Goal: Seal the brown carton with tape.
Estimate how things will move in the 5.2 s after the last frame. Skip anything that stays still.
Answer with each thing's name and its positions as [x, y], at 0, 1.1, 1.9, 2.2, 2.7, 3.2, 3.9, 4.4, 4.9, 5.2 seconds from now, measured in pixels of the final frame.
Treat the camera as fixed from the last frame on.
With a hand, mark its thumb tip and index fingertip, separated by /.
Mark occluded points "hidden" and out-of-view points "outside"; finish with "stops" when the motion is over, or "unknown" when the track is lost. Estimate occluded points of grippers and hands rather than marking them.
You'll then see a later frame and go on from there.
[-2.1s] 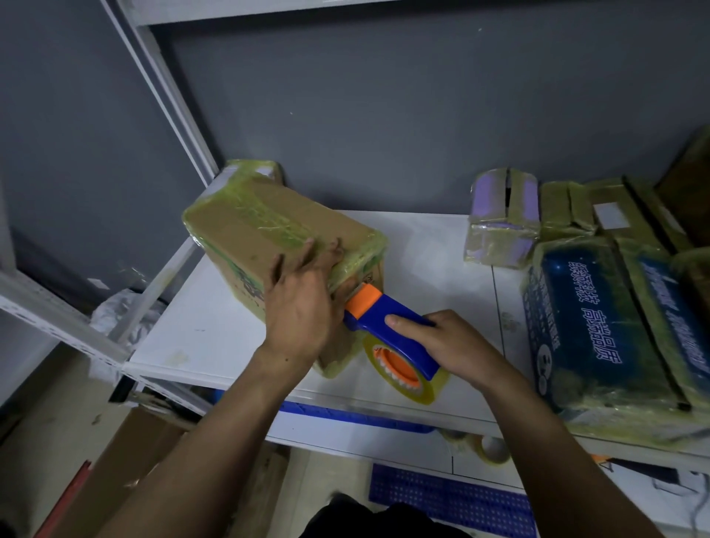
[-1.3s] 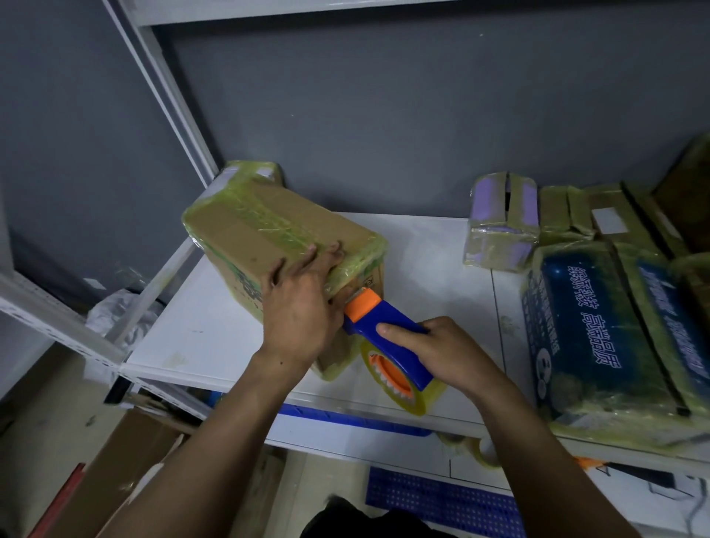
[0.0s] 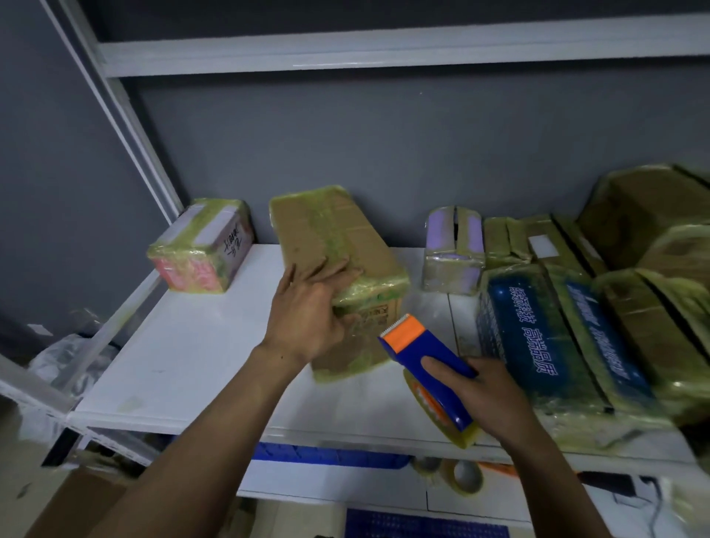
taped brown carton: [336, 274] [324, 265] [324, 265] [324, 265] [324, 265] [324, 265] [324, 265] [326, 262] [326, 263] [318, 268]
blue and orange tape dispenser: [429, 372] [377, 386] [336, 372] [322, 357] [318, 315] [324, 294] [331, 291] [334, 287] [338, 289] [346, 287]
left hand: [356, 313]/[358, 262] [321, 347]/[332, 350] [278, 342]/[285, 340] [248, 321]/[251, 320] [223, 274]/[222, 274] [252, 285]/[253, 284] [272, 303]/[275, 278] [289, 300]/[292, 276] [281, 291]/[290, 279] [264, 294]/[268, 287]
right hand: [424, 361]/[436, 385] [383, 388]/[389, 390] [336, 375]/[351, 380] [323, 361]/[330, 364] [314, 312]/[349, 329] [305, 289]/[354, 289] [314, 283]/[364, 283] [317, 281]/[365, 282] [315, 286]/[364, 280] [326, 286]/[375, 278]

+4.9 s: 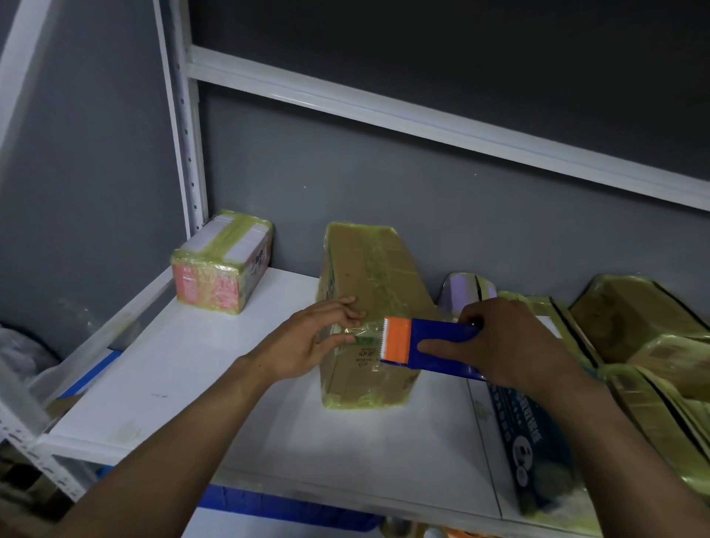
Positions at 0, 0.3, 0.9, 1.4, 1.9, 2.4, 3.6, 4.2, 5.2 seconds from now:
taped brown carton: [374, 308] [369, 313] [366, 323] [365, 322] [361, 326] [349, 327] [352, 325] [357, 324] [358, 317]
blue and orange tape dispenser: [435, 348] [448, 349] [438, 354] [436, 356] [439, 363] [445, 367] [412, 388] [424, 396] [403, 390]
left hand: [351, 335]/[357, 323] [335, 335]/[343, 329] [351, 349]/[349, 332] [361, 352]/[365, 329] [345, 346]/[355, 329] [314, 346]/[349, 326] [325, 349]/[331, 329] [320, 341]/[328, 323] [337, 352]/[350, 335]
right hand: [418, 342]/[457, 344] [431, 345]/[473, 345] [417, 346]/[463, 346] [415, 349]/[458, 350] [424, 357]/[471, 362] [427, 358]/[476, 369] [405, 380]/[434, 394] [416, 386]/[454, 410] [394, 384]/[428, 405]

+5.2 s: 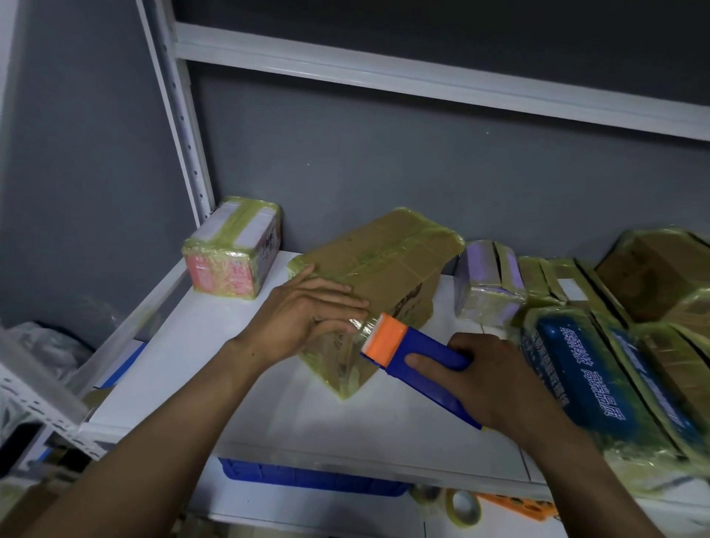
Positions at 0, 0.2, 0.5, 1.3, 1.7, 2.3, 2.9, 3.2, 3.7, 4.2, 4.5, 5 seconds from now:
taped brown carton: [372, 293] [368, 288] [369, 290] [369, 286] [366, 286] [365, 284] [361, 283] [355, 277] [363, 284] [365, 290] [366, 299] [355, 292]
blue and orange tape dispenser: [422, 363] [434, 379] [453, 390] [408, 361] [398, 360] [423, 357] [457, 355] [461, 341] [496, 357] [468, 350] [462, 363] [407, 387]
left hand: [352, 329]/[364, 311] [344, 324]/[357, 303] [344, 325]/[357, 304] [370, 325]/[356, 314] [369, 322]/[357, 314] [378, 326]/[362, 300] [301, 281]/[307, 262] [372, 305]/[386, 247] [403, 295]/[400, 277] [431, 327]/[402, 285] [379, 327]/[371, 291] [339, 358]/[335, 341]
right hand: [412, 358]/[449, 376] [425, 371]/[461, 389] [448, 382]/[486, 405] [396, 344]/[429, 368] [386, 346]/[417, 366] [418, 346]/[446, 371] [465, 338]/[474, 374] [474, 324]/[461, 352] [513, 337]/[494, 362] [475, 333]/[460, 354] [464, 349]/[455, 365] [400, 379]/[418, 397]

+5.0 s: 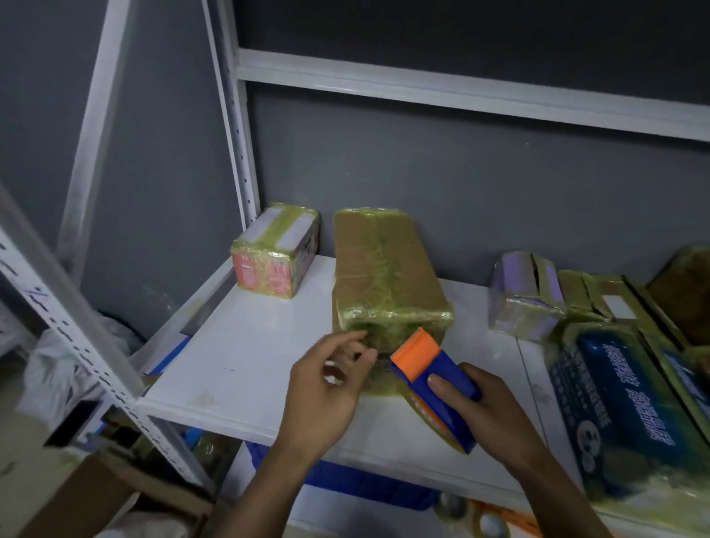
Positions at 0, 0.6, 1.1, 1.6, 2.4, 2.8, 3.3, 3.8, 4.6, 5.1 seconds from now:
blue and orange tape dispenser: [436, 387] [417, 407] [404, 410] [410, 402] [420, 414] [411, 416] [417, 405] [395, 329] [403, 300] [413, 303]
left hand: [372, 351]/[369, 335] [356, 366]/[368, 364] [356, 372]/[364, 373] [346, 362]/[352, 363] [326, 369]/[329, 369] [312, 378]/[315, 380] [297, 362]/[300, 367] [297, 307]/[299, 304] [343, 307]/[336, 302] [354, 319]/[355, 295]
right hand: [430, 377]/[447, 399] [413, 414]/[425, 415] [399, 415]/[409, 410] [401, 407]/[430, 420] [413, 420]/[441, 427] [399, 427]/[426, 427] [408, 411]/[440, 418] [376, 336]/[434, 332] [371, 316]/[427, 284] [385, 314]/[438, 294]

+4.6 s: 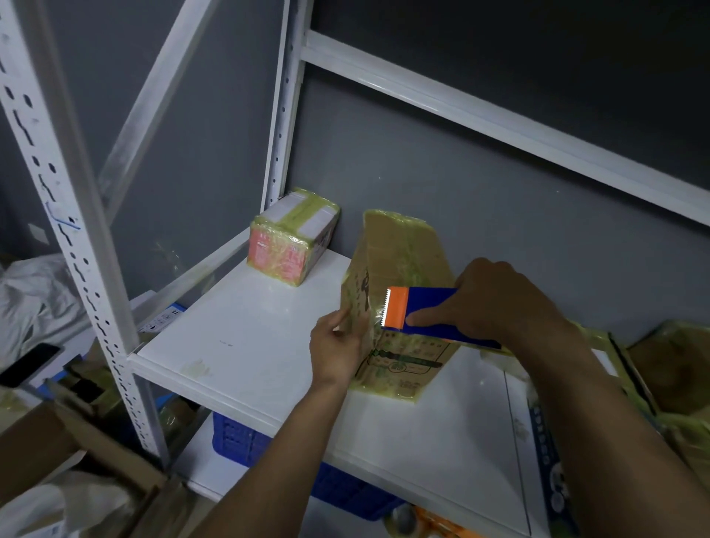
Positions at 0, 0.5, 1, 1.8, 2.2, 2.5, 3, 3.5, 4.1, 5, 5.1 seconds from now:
taped brown carton: [397, 302] [397, 302] [404, 304] [400, 302] [400, 302] [397, 301] [396, 310] [398, 311] [396, 313] [387, 313] [387, 313]
blue and orange tape dispenser: [435, 314] [442, 319] [453, 332] [481, 338] [477, 339] [473, 339] [490, 351] [487, 352] [489, 361] [502, 370] [503, 370]
left hand: [364, 308]/[354, 301] [377, 322]/[380, 298] [382, 320]/[383, 304] [393, 328]/[395, 306] [399, 322]/[406, 302] [385, 318]/[401, 305] [371, 323]/[395, 307] [419, 330]/[411, 317] [408, 329]/[419, 319] [428, 344]/[420, 335] [426, 339]/[422, 334]
right hand: [403, 322]/[460, 303] [414, 324]/[466, 315] [429, 330]/[476, 336] [454, 338]/[503, 328] [451, 335]/[498, 325] [454, 340]/[492, 337] [469, 346]/[510, 334] [462, 346]/[505, 341] [471, 354]/[502, 349] [482, 361]/[516, 362] [484, 364]/[517, 372]

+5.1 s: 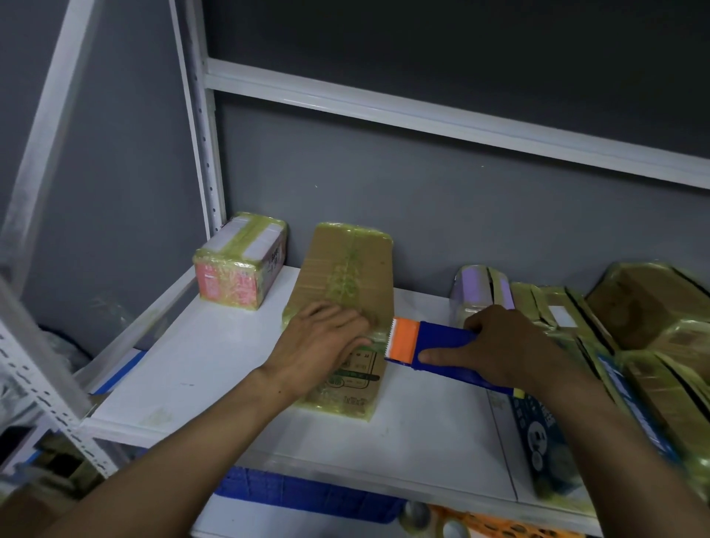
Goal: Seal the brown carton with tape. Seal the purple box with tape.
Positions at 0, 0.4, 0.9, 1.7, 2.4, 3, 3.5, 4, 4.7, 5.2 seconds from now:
taped brown carton: [343, 317] [326, 317] [326, 315] [322, 311] [330, 305] [321, 301] [318, 301] [320, 303] [196, 375] [150, 329]
blue and orange tape dispenser: [443, 349] [409, 354] [413, 357] [427, 367] [429, 375] [387, 362] [386, 355] [404, 373] [326, 390] [293, 391]
left hand: [368, 336]/[366, 332] [331, 340]/[346, 326] [334, 346]/[344, 329] [327, 339]/[335, 322] [363, 342]/[333, 336] [350, 342]/[325, 316] [351, 339]/[322, 316] [348, 339]/[331, 308] [233, 425]/[208, 379] [161, 359]/[159, 321]
right hand: [419, 348]/[459, 347] [390, 357]/[438, 360] [395, 360]/[435, 359] [414, 371]/[459, 377] [411, 374]/[450, 385] [362, 363]/[404, 364] [366, 356]/[406, 363] [391, 363]/[427, 394] [320, 380]/[333, 402] [290, 377]/[299, 387]

